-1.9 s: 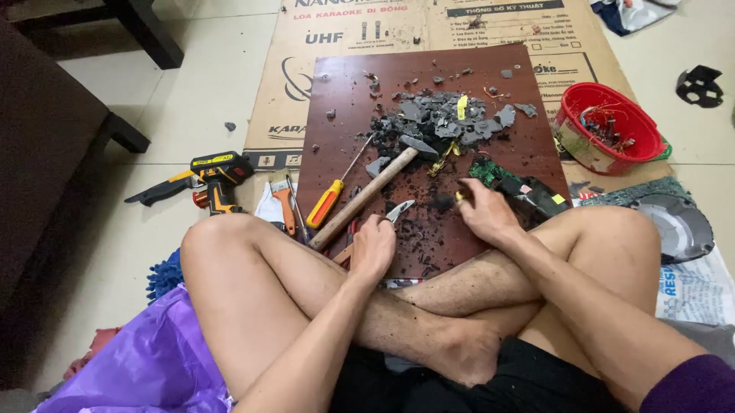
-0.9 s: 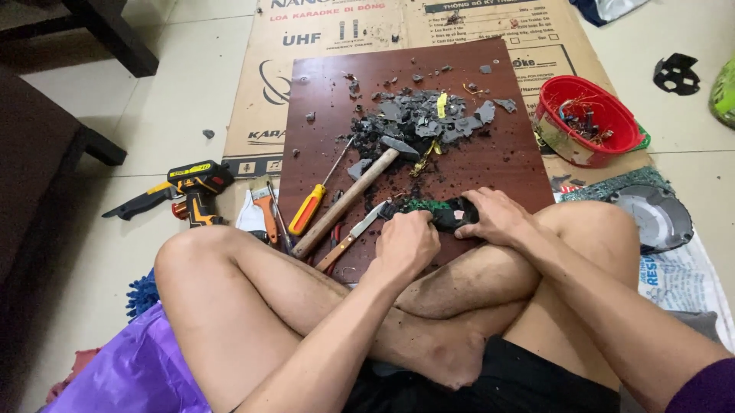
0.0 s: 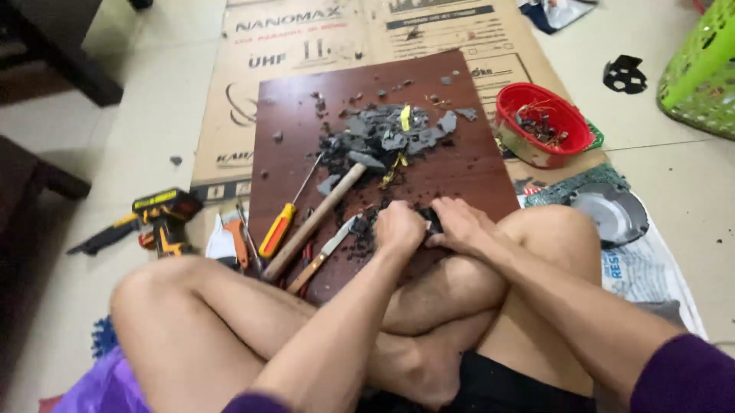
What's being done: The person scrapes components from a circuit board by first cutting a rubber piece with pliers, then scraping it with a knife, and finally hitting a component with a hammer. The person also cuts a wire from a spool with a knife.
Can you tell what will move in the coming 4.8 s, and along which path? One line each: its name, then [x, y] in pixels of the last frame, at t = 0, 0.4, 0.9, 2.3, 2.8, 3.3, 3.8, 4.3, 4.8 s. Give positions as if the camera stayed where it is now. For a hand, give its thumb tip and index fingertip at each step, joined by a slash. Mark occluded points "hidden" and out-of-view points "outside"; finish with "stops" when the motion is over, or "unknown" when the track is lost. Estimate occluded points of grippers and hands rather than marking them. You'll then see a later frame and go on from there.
green and black circuit board: [428, 219] [425, 218] [425, 220] [434, 223] [434, 220] [434, 221] [452, 182] stops
wooden-handled knife: [323, 255] [323, 255] [323, 255] [323, 255] [323, 255] [323, 255] [323, 255] [323, 255] [338, 242]
small black component: [361, 225] [361, 225] [361, 225] [361, 225] [361, 225] [370, 227] [355, 209] stops
left hand: [410, 214]/[414, 217] [413, 242]/[420, 248] [416, 245]/[423, 242] [392, 248]/[400, 242] [389, 250]/[394, 245] [385, 246]/[390, 242] [297, 216]/[297, 198] [271, 202]/[272, 195] [332, 264]/[332, 243]
right hand: [427, 243]/[434, 212] [443, 237]/[449, 206] [444, 239]/[451, 208] [462, 235]/[456, 198] [460, 234]/[455, 197] [460, 235]/[457, 199] [468, 202]/[489, 185] stops

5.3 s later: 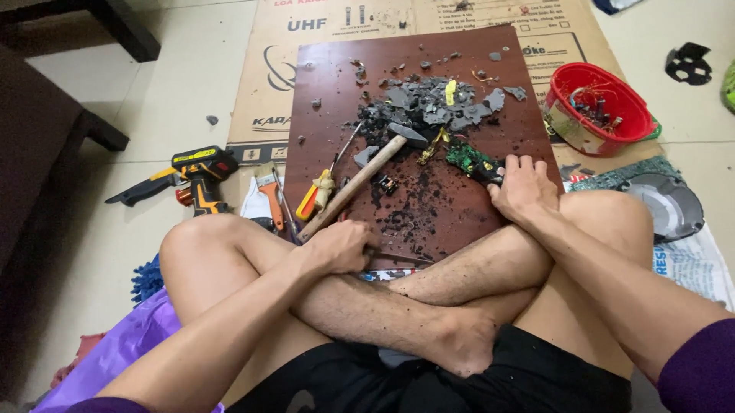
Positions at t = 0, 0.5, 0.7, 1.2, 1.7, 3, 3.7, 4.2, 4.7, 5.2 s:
green and black circuit board: [477, 164] [477, 165] [477, 165] [478, 165] [470, 186] [470, 205] [464, 202] stops
wooden-handled knife: [381, 254] [375, 196] [391, 248] [385, 205] [380, 201] [375, 224] [444, 220] [433, 216] [441, 219] [441, 224]
left hand: [367, 258]/[371, 256] [361, 215]/[364, 210] [375, 251]/[382, 249] [372, 216]/[374, 214] [370, 214]/[369, 207] [420, 211]/[421, 222] [431, 223]/[427, 231] [441, 219]/[426, 231] [449, 220]/[430, 233] [443, 225]/[440, 244]
right hand: [494, 185]/[511, 168] [495, 182]/[511, 169] [494, 182]/[511, 168] [493, 187]/[511, 169] [491, 205]/[499, 171] [486, 220]/[491, 189] [481, 219]/[488, 190] stops

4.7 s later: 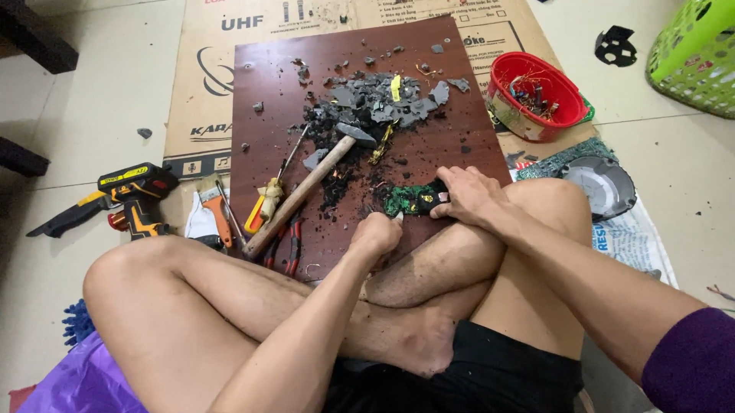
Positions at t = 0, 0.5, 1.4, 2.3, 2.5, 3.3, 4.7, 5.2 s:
wooden-handled knife: [395, 220] [398, 224] [400, 223] [376, 268] [327, 247] [326, 247] hidden [326, 270]
left hand: [402, 222]/[386, 235] [400, 225]/[398, 245] [401, 228]/[395, 247] [384, 217]/[381, 226] [376, 211]/[368, 234] [372, 209]/[372, 221] [393, 223]/[383, 235] [376, 222]/[376, 230]

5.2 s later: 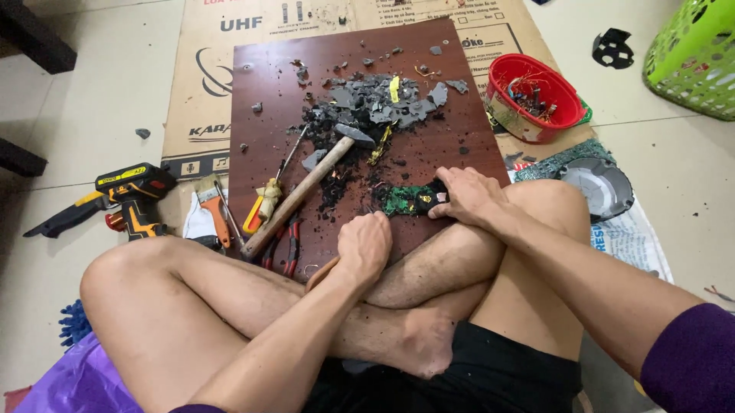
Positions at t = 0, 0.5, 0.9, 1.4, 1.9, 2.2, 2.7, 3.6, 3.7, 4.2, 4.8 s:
wooden-handled knife: [325, 271] [319, 259] hidden hidden hidden hidden hidden [300, 255] [297, 242] [301, 236] [296, 245]
left hand: [374, 222]/[375, 230] [373, 223]/[374, 228] [393, 236]/[388, 247] [400, 224]/[392, 239] [399, 223]/[388, 235] [388, 228]/[373, 239] [406, 224]/[392, 237] [366, 227]/[360, 233] [355, 229]/[351, 237] [357, 224]/[359, 226] [354, 229]/[355, 235]

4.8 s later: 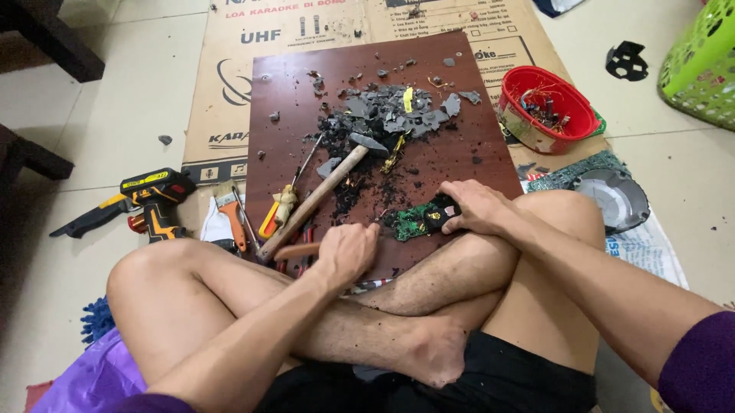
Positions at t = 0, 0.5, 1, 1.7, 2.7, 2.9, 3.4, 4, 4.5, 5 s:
wooden-handled knife: [305, 249] [307, 262] [303, 255] hidden [401, 300] hidden hidden hidden hidden hidden
left hand: [363, 235]/[364, 241] [370, 237]/[369, 242] [367, 237]/[364, 243] [394, 223]/[390, 240] [422, 242]/[407, 244] [415, 233]/[409, 240] [406, 236]/[403, 239] [402, 241]/[396, 245] [405, 232]/[402, 234] [410, 232]/[405, 240]

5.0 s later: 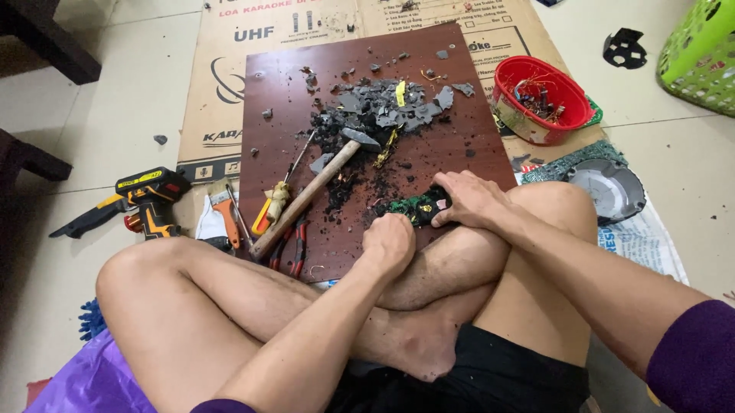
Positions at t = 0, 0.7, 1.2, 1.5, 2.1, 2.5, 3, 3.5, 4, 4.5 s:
wooden-handled knife: hidden hidden hidden [305, 232] [308, 204] [315, 199] [310, 211] [310, 217] [311, 225] [316, 211]
left hand: [402, 225]/[398, 234] [412, 221]/[405, 238] [414, 229]/[403, 234] [359, 228]/[360, 219] [363, 207]/[371, 208] [368, 208]/[376, 210] [365, 222]/[372, 224] [367, 218]/[373, 221] [367, 222]/[373, 224] [375, 216]/[380, 220]
right hand: [434, 222]/[438, 188] [433, 221]/[437, 188] [431, 223]/[433, 188] [437, 218]/[417, 186] [415, 197]/[428, 163] [410, 193]/[415, 157] stops

